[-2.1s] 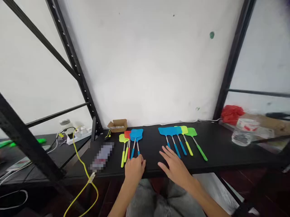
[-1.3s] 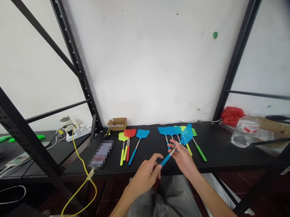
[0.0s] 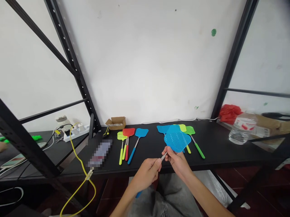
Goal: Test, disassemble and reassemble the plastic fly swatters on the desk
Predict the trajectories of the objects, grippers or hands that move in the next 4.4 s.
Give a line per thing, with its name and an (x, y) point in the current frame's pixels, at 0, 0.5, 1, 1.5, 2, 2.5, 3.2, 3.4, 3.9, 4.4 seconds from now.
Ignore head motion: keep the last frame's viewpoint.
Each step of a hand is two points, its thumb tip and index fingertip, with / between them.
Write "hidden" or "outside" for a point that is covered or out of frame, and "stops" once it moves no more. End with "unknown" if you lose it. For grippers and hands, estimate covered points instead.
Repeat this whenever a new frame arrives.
blue telescopic fly swatter: (165, 156) (167, 152) (170, 150) (168, 150) (169, 150) (167, 153) (163, 155) (162, 155) (161, 154) (170, 152)
left hand: (161, 158)/(159, 173) (158, 162)/(153, 171) (153, 162)/(144, 173) (148, 163)/(146, 173) (152, 160)/(149, 170) (162, 159)/(164, 169) (163, 158)/(165, 160) (164, 157)/(164, 165) (162, 157)/(163, 166) (165, 161)/(164, 172)
right hand: (167, 148)/(165, 152) (178, 139)/(175, 142) (190, 134)/(188, 136) (190, 134)/(186, 135) (195, 133)/(186, 136) (171, 145)/(163, 151) (165, 151)/(156, 153) (165, 151)/(155, 153) (162, 151)/(159, 155) (178, 139)/(176, 142)

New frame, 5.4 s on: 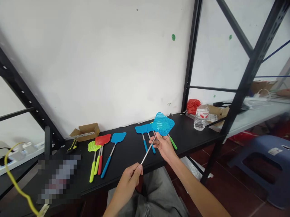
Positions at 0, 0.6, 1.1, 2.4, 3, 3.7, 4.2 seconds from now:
blue telescopic fly swatter: (149, 151) (151, 151) (148, 152) (145, 153) (152, 153) (149, 147) (146, 143)
left hand: (141, 166)/(141, 177) (141, 165)/(142, 179) (141, 165)/(142, 177) (142, 164)/(142, 174) (143, 170)/(137, 183) (142, 166)/(140, 178) (141, 163)/(141, 174)
right hand: (157, 133)/(153, 135) (159, 133)/(155, 134) (156, 135)/(152, 138) (147, 142)/(144, 149) (164, 130)/(163, 132) (153, 135)/(149, 139) (142, 148)/(139, 157)

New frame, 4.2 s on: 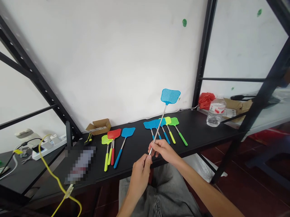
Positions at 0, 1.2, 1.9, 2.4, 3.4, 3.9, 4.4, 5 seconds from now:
blue telescopic fly swatter: (155, 137) (154, 145) (155, 151) (165, 150) (144, 143) (146, 146) (154, 146) (158, 135)
left hand: (151, 157)/(151, 167) (151, 167)/(158, 176) (154, 187)/(164, 198) (163, 194)/(172, 207) (146, 177)/(155, 186) unknown
right hand: (151, 143)/(149, 151) (152, 141)/(152, 149) (153, 140)/(153, 148) (163, 131)/(163, 137) (143, 153)/(143, 163) (145, 149)/(145, 160) (153, 139)/(148, 143) (169, 127)/(166, 128)

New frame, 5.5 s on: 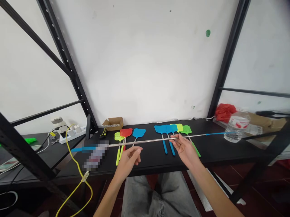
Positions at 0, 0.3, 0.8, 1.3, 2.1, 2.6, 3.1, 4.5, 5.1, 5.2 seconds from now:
blue telescopic fly swatter: (159, 140) (146, 145) (137, 141) (139, 139) (139, 145) (141, 150) (133, 149) (145, 146) (162, 144) (164, 144)
left hand: (139, 148)/(142, 150) (127, 142)/(127, 151) (117, 139)/(115, 141) (118, 140)/(116, 139) (125, 143)/(122, 157) (135, 145)/(134, 160) (132, 143)/(129, 157) (129, 144)/(124, 157) stops
right hand: (178, 135)/(177, 136) (176, 136)/(173, 137) (189, 131)/(187, 132) (202, 130)/(193, 130) (207, 133)/(198, 134) (196, 135)/(188, 133) (187, 135)/(179, 135) (197, 134)/(189, 136) (214, 132)/(207, 134) (216, 132)/(208, 134)

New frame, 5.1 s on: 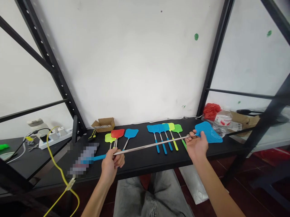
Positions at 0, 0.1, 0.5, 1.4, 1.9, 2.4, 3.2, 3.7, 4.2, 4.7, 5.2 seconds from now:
blue telescopic fly swatter: (154, 145) (156, 144) (156, 144) (150, 147) (149, 149) (147, 152) (143, 148) (148, 148) (144, 148) (143, 149) (143, 150)
left hand: (117, 147)/(113, 162) (119, 147)/(115, 162) (120, 147)/(116, 162) (124, 148)/(121, 163) (125, 149)/(123, 164) (135, 151)/(136, 165) (121, 148)/(126, 162) (129, 151)/(128, 167) (125, 150)/(124, 166) (126, 151)/(126, 168) (130, 150)/(137, 161)
right hand: (202, 130)/(196, 132) (204, 130)/(197, 132) (206, 130)/(198, 133) (189, 134)/(182, 137) (186, 136)/(178, 139) (178, 136)/(172, 139) (192, 128)/(191, 126) (188, 129)/(187, 128) (184, 131)/(184, 131) (180, 133)/(180, 134) (177, 133)/(173, 133)

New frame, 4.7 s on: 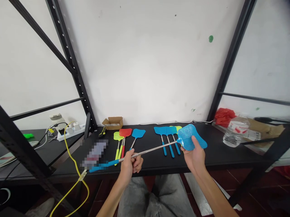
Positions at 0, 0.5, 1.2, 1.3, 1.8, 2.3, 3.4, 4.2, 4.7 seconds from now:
blue telescopic fly swatter: (152, 149) (151, 150) (148, 149) (154, 147) (163, 145) (162, 146) (164, 147) (160, 145) (160, 143)
left hand: (136, 149)/(135, 166) (139, 149)/(146, 160) (125, 144)/(131, 154) (117, 142)/(123, 151) (119, 140)/(122, 148) (125, 142)/(128, 150) (145, 156)/(144, 159) (158, 163)/(158, 169) (159, 170)/(156, 171)
right hand: (191, 136)/(190, 137) (186, 136)/(182, 136) (187, 140)/(182, 139) (192, 138)/(187, 136) (198, 137)/(193, 134) (188, 139)/(186, 140) (196, 131)/(184, 130) (156, 157)/(152, 158) (158, 155)/(153, 155)

